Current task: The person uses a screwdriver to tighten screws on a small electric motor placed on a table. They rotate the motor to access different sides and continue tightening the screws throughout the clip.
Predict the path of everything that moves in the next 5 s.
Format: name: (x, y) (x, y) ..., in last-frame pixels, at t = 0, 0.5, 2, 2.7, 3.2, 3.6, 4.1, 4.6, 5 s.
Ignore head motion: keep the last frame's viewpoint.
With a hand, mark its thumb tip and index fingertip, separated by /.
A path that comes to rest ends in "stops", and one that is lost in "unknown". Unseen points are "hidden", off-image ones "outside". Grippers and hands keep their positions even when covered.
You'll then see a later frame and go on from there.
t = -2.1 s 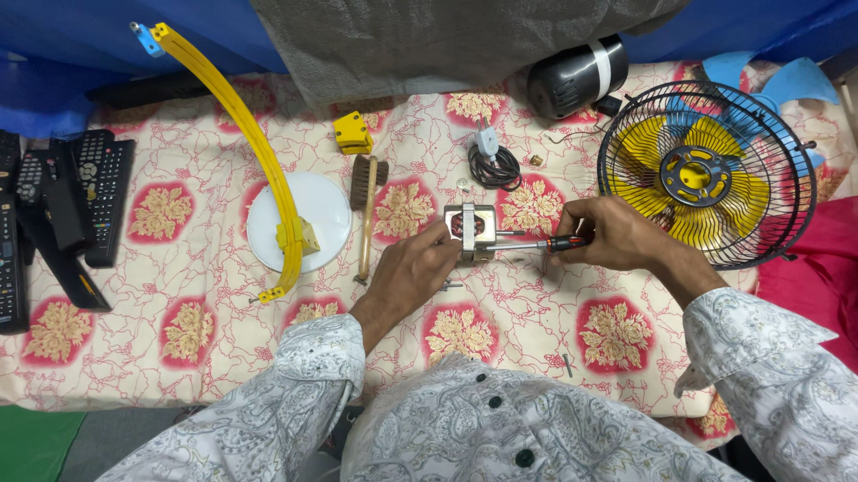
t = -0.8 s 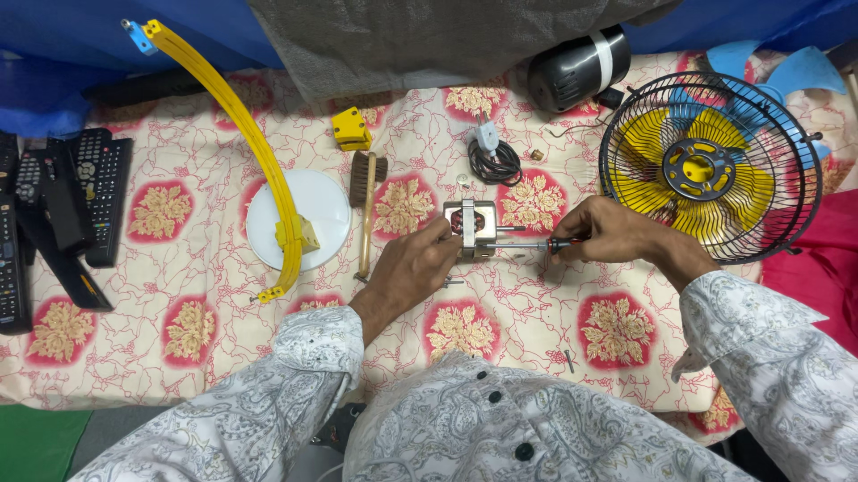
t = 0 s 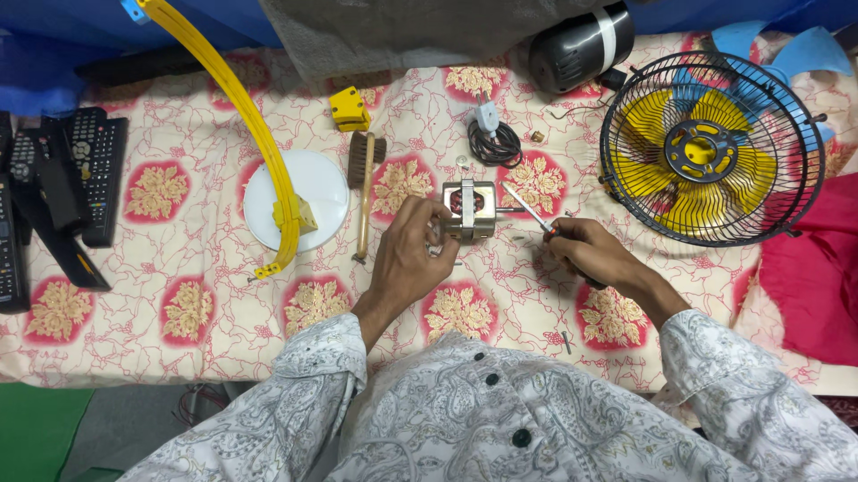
small metal electric motor: (468, 209) (468, 208) (479, 200) (489, 210) (490, 210) (481, 212) (473, 214) (474, 215) (481, 202)
screwdriver with red and black handle: (548, 229) (536, 210) (537, 197) stops
left hand: (453, 240)/(447, 215) (497, 240)/(442, 186) (454, 183)/(459, 196) (448, 195)/(449, 188) (479, 259)/(462, 198) (472, 248)/(467, 199) (465, 253)/(454, 210) (466, 254)/(450, 208) (462, 238)/(454, 198)
right hand: (552, 244)/(546, 251) (530, 238)/(549, 219) (477, 244)/(479, 170) (496, 227)/(504, 195) (507, 216)/(487, 212) (499, 221)/(488, 208) (493, 230)/(500, 215) (500, 220)/(505, 217) (510, 224)/(505, 199)

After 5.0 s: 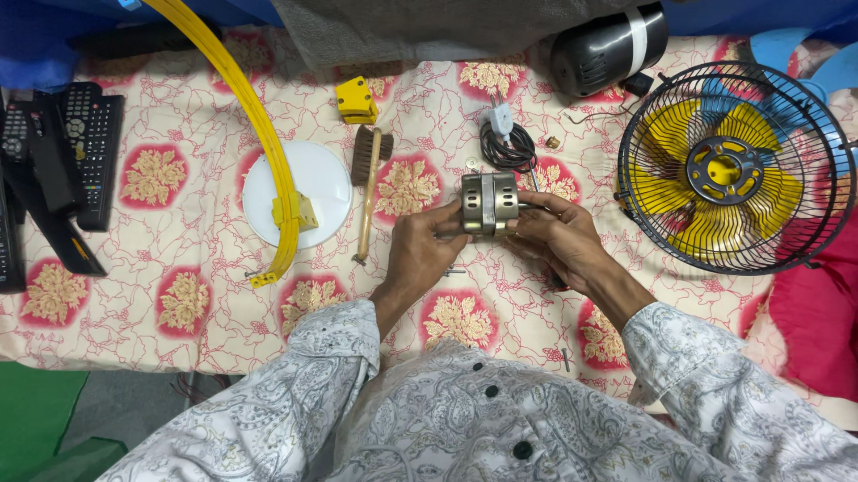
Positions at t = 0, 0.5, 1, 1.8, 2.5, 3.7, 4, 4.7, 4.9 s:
left hand: (466, 237)/(460, 195) (434, 250)/(437, 209) (439, 269)/(442, 259) (451, 266)/(450, 262) (437, 251)/(433, 241) (460, 224)/(454, 218) (474, 211)/(476, 200) (484, 211)/(482, 209) (488, 211)/(485, 210)
right hand: (516, 225)/(512, 198) (521, 226)/(522, 207) (518, 244)/(519, 235) (465, 282)/(467, 271) (462, 274)/(460, 262) (498, 238)/(494, 231) (518, 213)/(519, 206) (514, 207)/(516, 202) (510, 210)/(512, 210)

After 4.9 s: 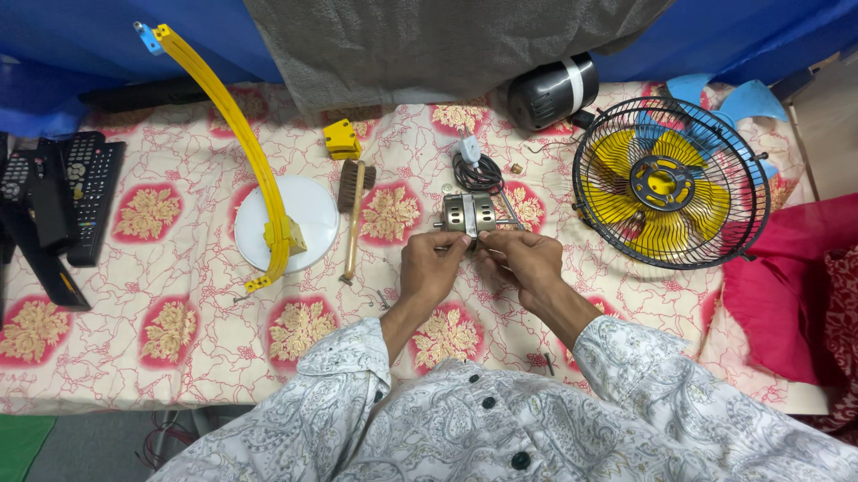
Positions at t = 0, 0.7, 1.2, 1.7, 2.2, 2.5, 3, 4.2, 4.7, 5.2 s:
left hand: (466, 239)/(464, 239) (460, 242)/(456, 238) (457, 239)/(452, 238) (454, 241)/(446, 241) (455, 245)/(446, 245) (456, 244)/(450, 243) (450, 244)/(447, 245) (445, 250)/(445, 253) (450, 250)/(451, 251) (454, 250)/(453, 250)
right hand: (487, 238)/(488, 238) (478, 242)/(478, 242) (476, 242)/(476, 244) (477, 245)/(474, 245) (475, 248)/(472, 247) (475, 248)/(472, 248) (470, 248)/(468, 248) (465, 250)/(465, 251) (473, 251)/(470, 251) (476, 251)/(473, 251)

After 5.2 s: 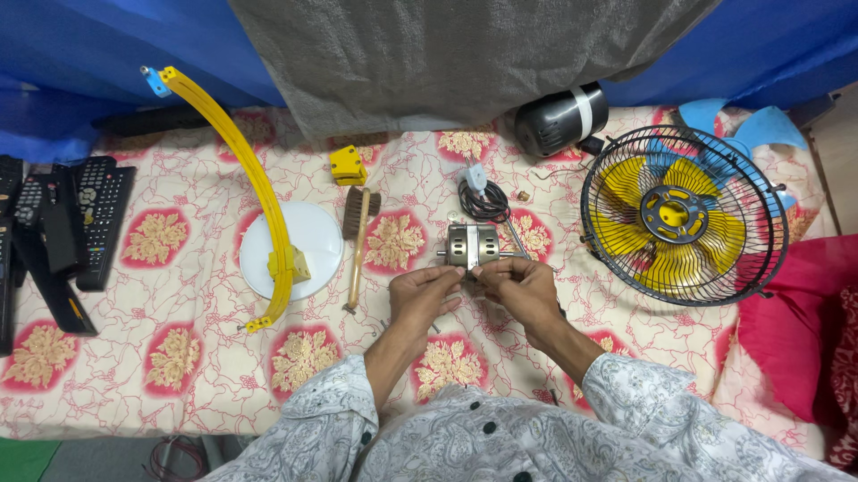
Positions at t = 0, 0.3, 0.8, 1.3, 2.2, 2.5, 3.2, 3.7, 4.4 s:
screwdriver with red and black handle: (530, 262) (530, 262) (530, 262) (530, 262) (543, 257) (558, 248) (549, 270) stops
right hand: (483, 274)/(480, 273) (482, 275)/(479, 274) (482, 274)/(479, 274) (483, 272)/(480, 269) (537, 276)/(547, 261) (559, 260)/(553, 255) (560, 283)/(552, 266) (562, 284)/(557, 253) (565, 278)/(569, 263)

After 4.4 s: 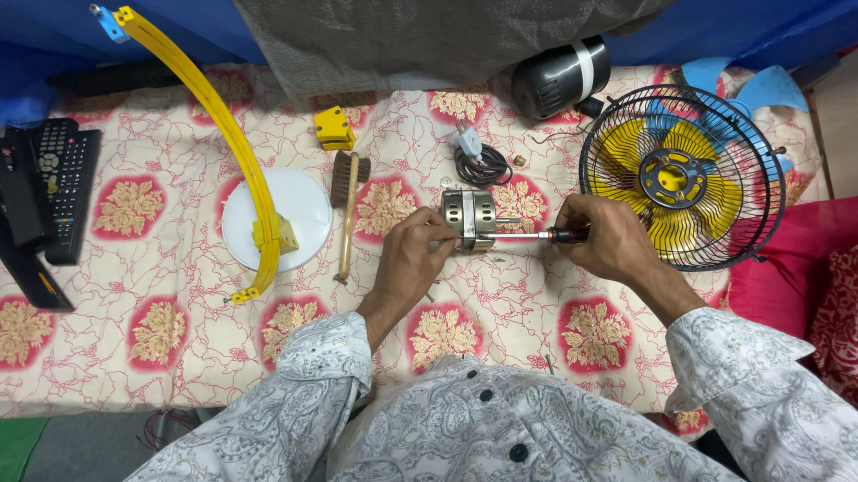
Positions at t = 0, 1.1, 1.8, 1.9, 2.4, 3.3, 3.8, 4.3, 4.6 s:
screwdriver with red and black handle: (544, 234) (545, 240) (535, 249) (538, 245) (544, 224) (541, 241) (503, 216) (491, 217) (493, 219)
right hand: (558, 246)/(563, 231) (556, 264)/(556, 236) (554, 264)/(550, 250) (553, 264)/(553, 247) (562, 240)/(554, 224) (533, 260)/(544, 266) (483, 233)/(492, 238) (475, 241)/(477, 237) (475, 241)/(478, 238)

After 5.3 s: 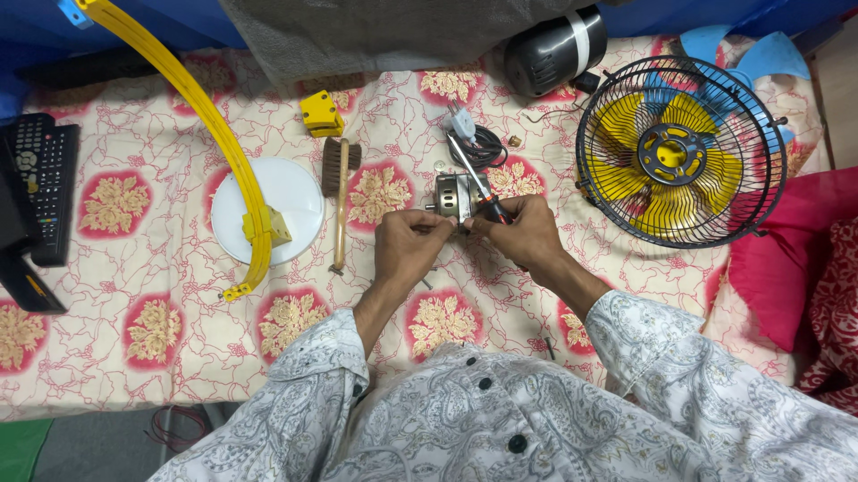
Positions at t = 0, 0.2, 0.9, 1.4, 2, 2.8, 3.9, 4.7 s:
screwdriver with red and black handle: (489, 198) (489, 199) (490, 198) (489, 197) (489, 197) (509, 203) (545, 218) (542, 219)
right hand: (472, 225)/(474, 225) (470, 225)/(472, 224) (472, 225)/(474, 226) (472, 226)/(476, 227) (471, 226)/(476, 228) (500, 227)/(501, 229) (555, 231)/(552, 209) (557, 229)/(545, 210)

